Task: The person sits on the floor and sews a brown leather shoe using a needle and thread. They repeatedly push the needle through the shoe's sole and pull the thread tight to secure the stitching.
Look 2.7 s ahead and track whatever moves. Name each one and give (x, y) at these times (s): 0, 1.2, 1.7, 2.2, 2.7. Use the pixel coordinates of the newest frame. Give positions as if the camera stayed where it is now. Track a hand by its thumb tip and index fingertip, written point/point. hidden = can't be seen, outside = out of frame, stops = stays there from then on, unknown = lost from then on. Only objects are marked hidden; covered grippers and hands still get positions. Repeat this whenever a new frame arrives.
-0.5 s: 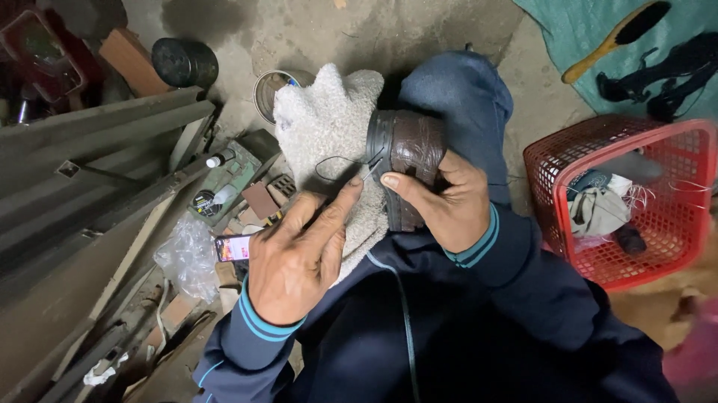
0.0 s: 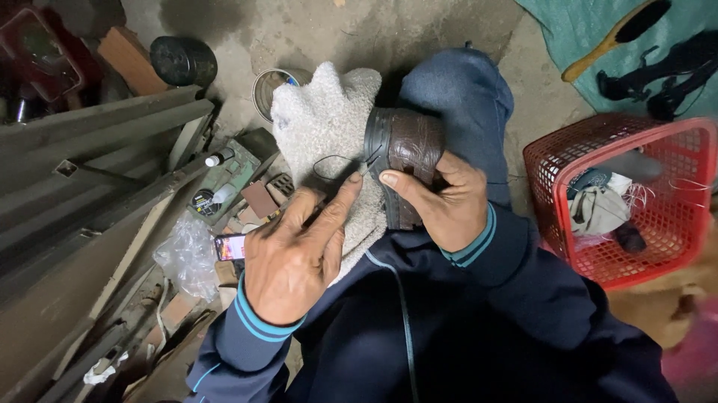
brown leather shoe: (406, 154) (400, 142) (401, 138) (402, 139) (381, 158)
dark-handled stitching awl: (338, 185) (341, 151) (348, 155) (347, 148) (327, 148)
black thread: (331, 166) (349, 191) stops
left hand: (327, 215)/(356, 178) (326, 186)/(372, 139) (331, 175)/(374, 139) (345, 177)/(380, 138) (319, 163)/(326, 168)
right hand: (385, 175)/(392, 152) (382, 164)/(392, 139) (386, 160)/(394, 134) (385, 162)/(393, 136) (467, 161)/(483, 151)

